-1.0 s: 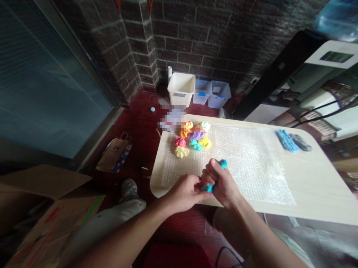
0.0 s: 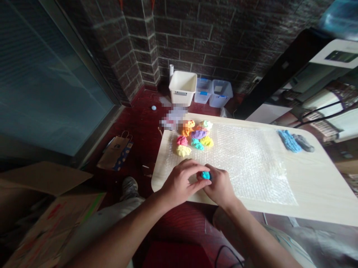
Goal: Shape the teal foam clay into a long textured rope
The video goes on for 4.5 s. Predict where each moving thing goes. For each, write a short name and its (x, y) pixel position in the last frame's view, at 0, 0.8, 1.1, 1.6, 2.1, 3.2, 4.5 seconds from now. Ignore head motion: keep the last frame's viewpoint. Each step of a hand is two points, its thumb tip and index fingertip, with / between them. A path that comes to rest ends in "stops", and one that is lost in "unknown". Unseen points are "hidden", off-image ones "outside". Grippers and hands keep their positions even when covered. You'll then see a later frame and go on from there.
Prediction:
teal foam clay piece: (206, 176) (208, 184) (203, 180) (202, 178) (203, 176) (219, 176) (213, 181)
left hand: (210, 182)/(211, 171) (216, 184)/(212, 181) (214, 189)/(207, 182) (199, 173)/(201, 176) (204, 175)/(203, 172) (217, 188)/(211, 186) (216, 189)/(209, 186)
right hand: (202, 177)/(203, 179) (200, 182)/(203, 184) (201, 182)/(200, 184) (198, 179)/(195, 174) (200, 179)/(198, 176) (226, 154)/(223, 165) (223, 154)/(227, 170)

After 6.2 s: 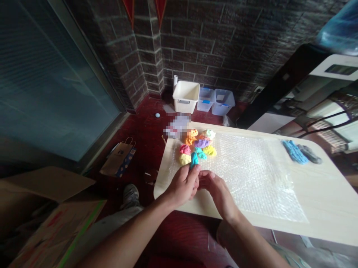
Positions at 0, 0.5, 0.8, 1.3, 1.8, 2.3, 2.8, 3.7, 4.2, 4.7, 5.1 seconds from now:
teal foam clay piece: (194, 165) (195, 170) (199, 176) (200, 187) (201, 199) (213, 202) (223, 186) (224, 189) (223, 192) (219, 194) (228, 189)
left hand: (201, 164)/(197, 179) (193, 161)/(203, 166) (198, 164)/(204, 163) (205, 174)/(204, 173) (203, 169)/(204, 167) (201, 169)/(207, 166) (218, 194)/(215, 200) (218, 201)/(216, 201) (216, 202)/(215, 200) (215, 202)/(212, 198) (219, 206)/(213, 205)
right hand: (210, 173)/(197, 178) (195, 185)/(195, 171) (195, 188)/(195, 193) (200, 191)/(192, 193) (198, 188)/(192, 191) (202, 184)/(210, 194) (223, 169)/(225, 185) (220, 170)/(229, 185) (226, 167)/(233, 187) (233, 164)/(236, 182) (224, 166)/(233, 186)

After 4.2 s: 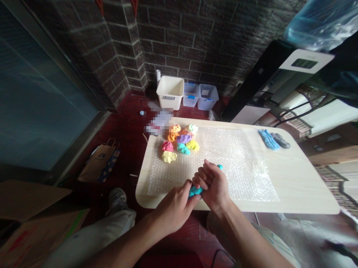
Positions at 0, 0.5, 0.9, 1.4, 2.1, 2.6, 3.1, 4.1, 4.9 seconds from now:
teal foam clay piece: (204, 185) (200, 187) (209, 181) (211, 180) (212, 176) (195, 164) (173, 181) (180, 187) (179, 195)
left hand: (198, 195)/(197, 193) (198, 195)/(195, 192) (201, 199)/(196, 198) (201, 196)/(197, 200) (201, 195)/(195, 203) (180, 163)/(180, 164) (177, 163)/(179, 163) (185, 175)/(186, 172) (183, 171)/(184, 173)
right hand: (205, 160)/(213, 179) (211, 156)/(215, 173) (204, 159)/(213, 178) (204, 160)/(213, 177) (207, 159)/(214, 176) (207, 160)/(201, 157) (183, 174)/(181, 169) (186, 179)/(185, 174) (186, 179)/(185, 176)

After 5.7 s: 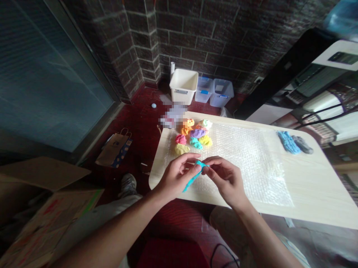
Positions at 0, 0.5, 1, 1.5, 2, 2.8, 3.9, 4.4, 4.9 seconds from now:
teal foam clay piece: (194, 176) (188, 178) (194, 175) (190, 183) (189, 179) (188, 179) (197, 174) (199, 180) (195, 177)
left hand: (202, 166)/(202, 158) (200, 163)/(201, 168) (202, 168)/(205, 167) (208, 178)/(201, 169) (202, 167)/(200, 163) (205, 172)/(205, 168) (205, 173)/(204, 165) (205, 183)/(207, 166) (204, 180)/(201, 178)
right hand: (205, 169)/(204, 167) (201, 175)/(198, 166) (202, 173)/(200, 170) (203, 172)/(202, 170) (204, 172)/(204, 163) (204, 173)/(202, 165) (206, 168)/(202, 159) (203, 177)/(200, 178) (202, 179)/(197, 172)

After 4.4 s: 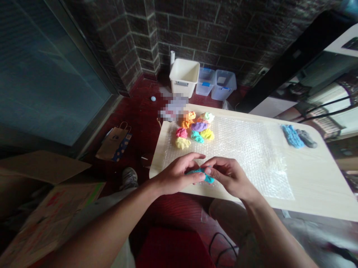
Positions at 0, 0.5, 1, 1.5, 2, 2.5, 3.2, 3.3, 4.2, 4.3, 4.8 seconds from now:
teal foam clay piece: (200, 174) (196, 171) (198, 175) (199, 172) (202, 173) (199, 171) (205, 181) (205, 181) (198, 167) (190, 177) (198, 168)
left hand: (207, 177)/(209, 160) (206, 175)/(203, 172) (207, 182)/(200, 172) (203, 173)/(202, 170) (203, 173)/(202, 170) (207, 174)/(207, 169) (208, 179)/(207, 181) (209, 179)/(207, 180) (203, 164)/(198, 167) (203, 164)/(199, 167) (205, 166)/(198, 169)
right hand: (205, 171)/(202, 173) (204, 173)/(199, 167) (206, 173)/(201, 173) (208, 171)/(205, 168) (205, 175)/(203, 173) (205, 170)/(202, 169) (207, 171)/(206, 173) (207, 171)/(207, 176) (203, 173)/(202, 160) (202, 171)/(201, 164) (205, 165)/(204, 167)

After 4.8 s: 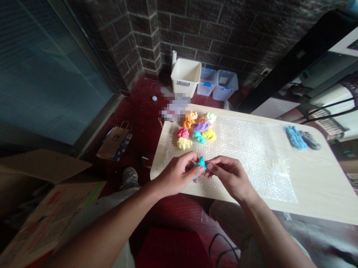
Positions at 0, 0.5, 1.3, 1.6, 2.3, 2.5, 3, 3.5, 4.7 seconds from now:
teal foam clay piece: (200, 169) (190, 180) (186, 182) (197, 167) (200, 166) (194, 175) (196, 174) (197, 178) (184, 168)
left hand: (207, 168)/(200, 170) (207, 166)/(201, 168) (205, 171)/(199, 171) (205, 173)/(200, 172) (205, 169)/(201, 169) (204, 166)/(203, 164) (207, 163)/(207, 164) (209, 169)/(210, 176) (201, 162)/(189, 169)
right hand: (207, 166)/(205, 168) (210, 163)/(206, 165) (205, 174)/(202, 170) (205, 172)/(204, 167) (209, 166)/(204, 162) (206, 170)/(203, 166) (214, 161)/(210, 157) (205, 165)/(204, 165) (215, 153)/(204, 155)

